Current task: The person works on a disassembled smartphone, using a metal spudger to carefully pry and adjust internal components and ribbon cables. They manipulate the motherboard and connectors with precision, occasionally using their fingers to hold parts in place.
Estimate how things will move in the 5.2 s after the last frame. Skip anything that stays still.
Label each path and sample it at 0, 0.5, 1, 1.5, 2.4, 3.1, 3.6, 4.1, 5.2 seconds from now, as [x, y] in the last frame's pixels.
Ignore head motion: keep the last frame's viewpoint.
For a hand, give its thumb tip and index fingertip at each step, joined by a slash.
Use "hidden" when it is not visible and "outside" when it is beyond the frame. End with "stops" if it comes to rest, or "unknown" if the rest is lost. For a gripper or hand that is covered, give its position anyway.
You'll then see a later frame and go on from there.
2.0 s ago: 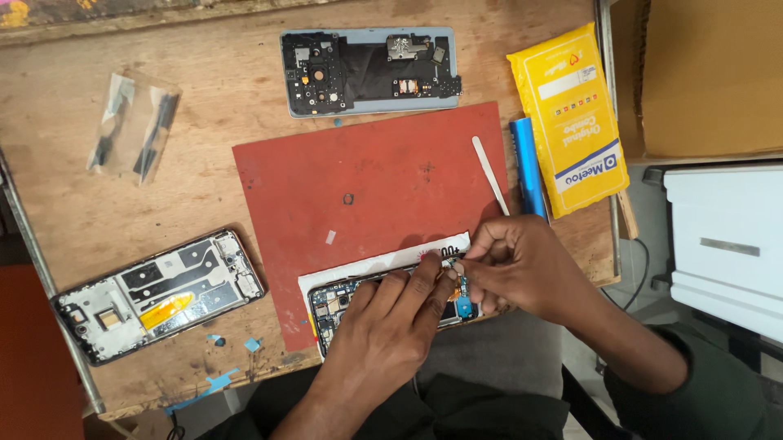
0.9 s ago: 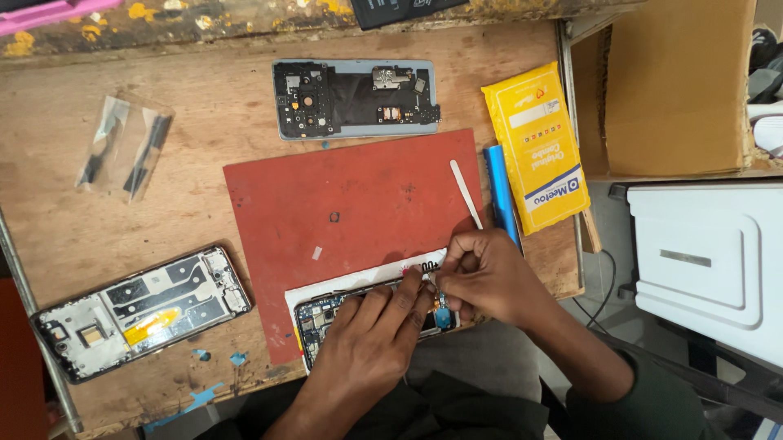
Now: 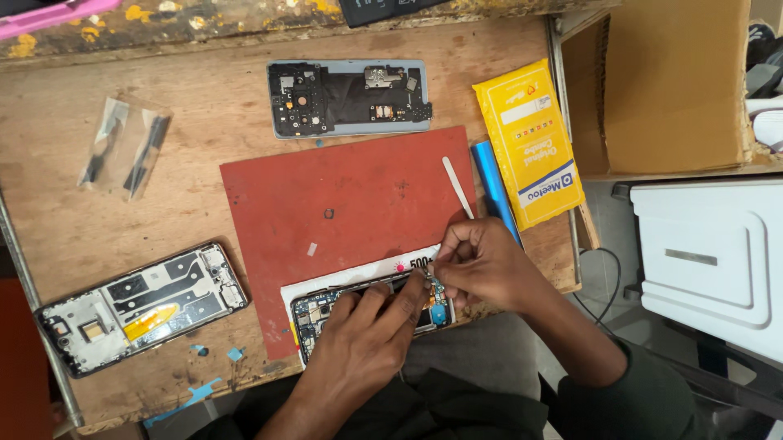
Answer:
left hand: [404, 325]/[412, 296] [401, 325]/[414, 288] [410, 318]/[412, 274] [395, 327]/[412, 280] [398, 323]/[413, 281] [403, 328]/[419, 282] [404, 329]/[420, 281] [414, 324]/[420, 279] [422, 333]/[422, 286]
right hand: [436, 269]/[443, 268] [446, 287]/[458, 292] [437, 288]/[450, 289] [435, 283]/[447, 290] [437, 279]/[451, 285] [437, 283]/[454, 290] [442, 280]/[460, 289] [440, 282]/[453, 287] [447, 279]/[462, 283]

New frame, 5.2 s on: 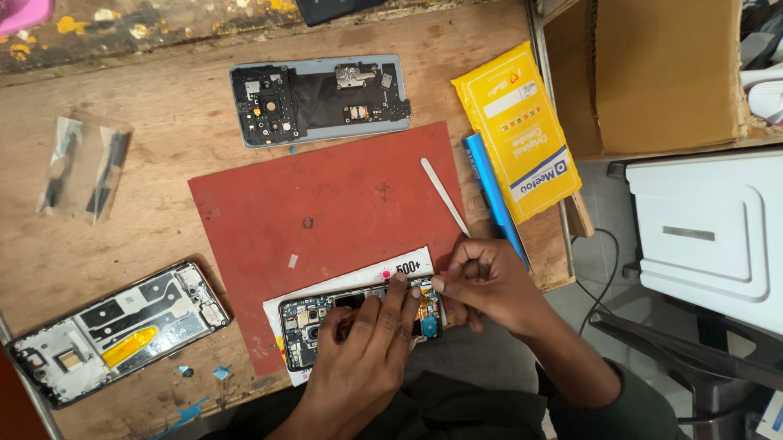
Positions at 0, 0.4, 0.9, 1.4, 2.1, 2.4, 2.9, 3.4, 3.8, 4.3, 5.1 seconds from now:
right hand: [436, 280]/[452, 283] [430, 285]/[450, 287] [451, 285]/[452, 280] [446, 318]/[434, 292] [459, 320]/[444, 301] [454, 303]/[448, 283] [430, 302]/[429, 291] [453, 279]/[443, 267] [433, 305]/[422, 290] [433, 300]/[424, 289] [428, 304]/[426, 296]

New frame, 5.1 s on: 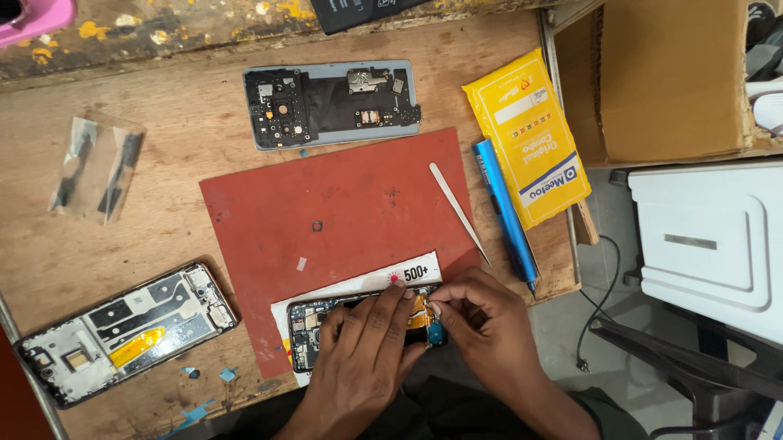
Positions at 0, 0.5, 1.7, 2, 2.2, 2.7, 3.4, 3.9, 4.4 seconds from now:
left hand: [423, 348]/[404, 295] [423, 350]/[405, 290] [396, 348]/[360, 282] [398, 346]/[359, 283] [390, 352]/[363, 287] [395, 352]/[365, 283] [426, 345]/[416, 285] [407, 298]/[418, 271] [410, 301]/[418, 275]
right hand: [436, 308]/[434, 300] [432, 317]/[433, 314] [408, 333]/[419, 323] [405, 355]/[415, 344] [411, 366]/[419, 353] [448, 295]/[445, 281] [441, 286]/[445, 283] [443, 311]/[448, 305] [437, 318]/[445, 303]

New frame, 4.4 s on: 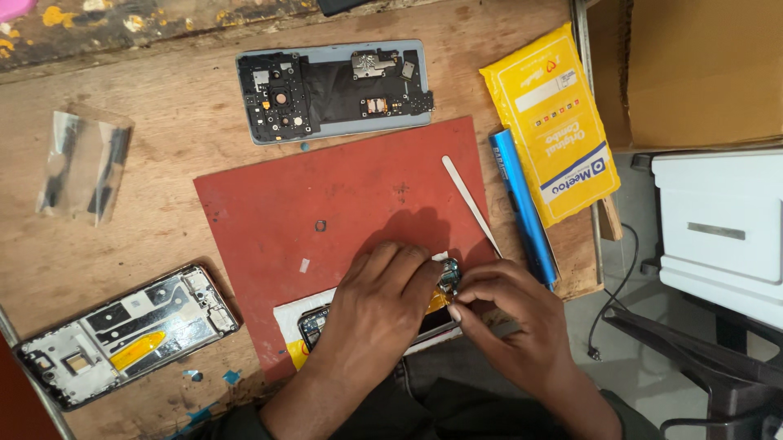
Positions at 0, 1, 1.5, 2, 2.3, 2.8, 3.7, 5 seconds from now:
opened smartphone with circuit boards and orange ribbon cable: [383, 313] [389, 308] [393, 314] stops
metal tweezers (spudger tool): [472, 207] [472, 207] [472, 207] [472, 207] [472, 207] [472, 207] [472, 207] [594, 293]
left hand: [425, 293]/[434, 266] [428, 294]/[436, 270] [423, 288]/[443, 269] [435, 285]/[442, 280] [434, 284]/[441, 274] [445, 278]/[442, 273] [445, 280]/[447, 271] [443, 286]/[443, 277]
right hand: [452, 310]/[461, 295] [464, 296]/[464, 276] [463, 295]/[468, 268] [463, 299]/[461, 254] [462, 296]/[460, 250] [456, 294]/[459, 250] [501, 243]/[515, 226] [576, 288]/[566, 296]

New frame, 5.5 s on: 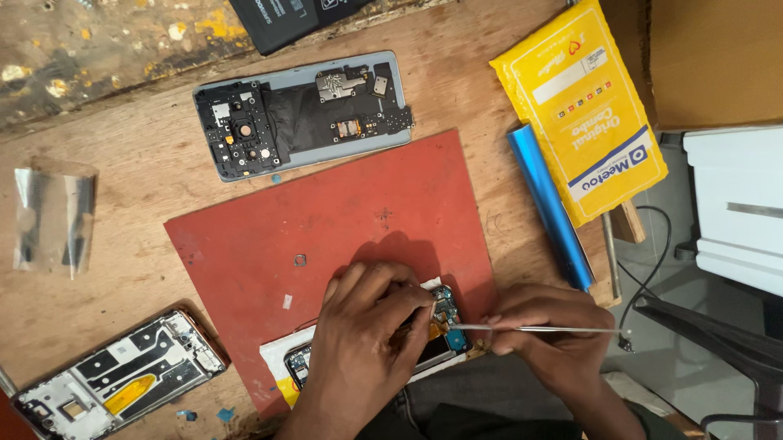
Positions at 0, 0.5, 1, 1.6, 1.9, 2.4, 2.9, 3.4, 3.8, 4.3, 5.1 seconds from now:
metal tweezers (spudger tool): [538, 329] [532, 322] [527, 320] [527, 320] [529, 315] [527, 315] stops
right hand: [489, 334]/[495, 317] [487, 318]/[496, 310] [486, 320]/[491, 309] [481, 317]/[488, 309] [485, 314]/[493, 306] [482, 315]/[488, 305] [482, 316]/[488, 304] [480, 315]/[486, 302] stops

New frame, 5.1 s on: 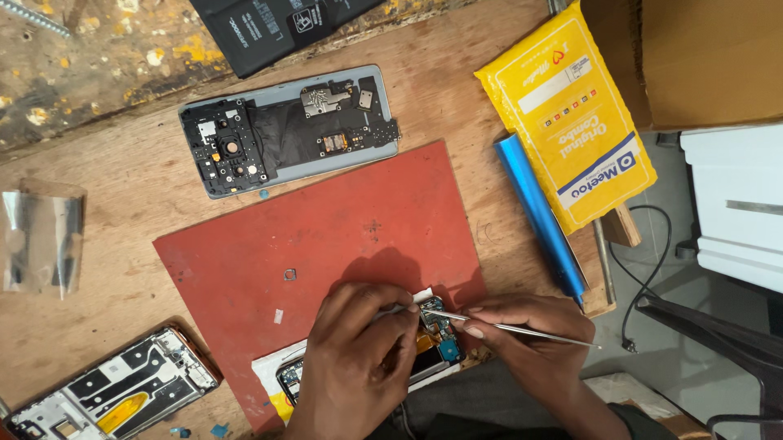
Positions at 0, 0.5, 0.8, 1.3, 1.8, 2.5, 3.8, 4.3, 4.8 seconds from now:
metal tweezers (spudger tool): [514, 329] [515, 331] [518, 328] [579, 289] [492, 344] [510, 311] [545, 331] [541, 339] [532, 367]
left hand: [408, 325]/[411, 316] [409, 343]/[411, 315] [407, 337]/[408, 317] [405, 331]/[402, 303] [428, 354]/[422, 330] [423, 353]/[427, 336] [422, 355]/[437, 324] stops
right hand: [472, 323]/[477, 309] [471, 324]/[476, 312] [479, 325]/[484, 313] [578, 291]/[545, 310] [460, 355]/[459, 328] [486, 320]/[483, 303] [485, 319]/[493, 310] [476, 319]/[489, 307] [463, 329]/[480, 319]

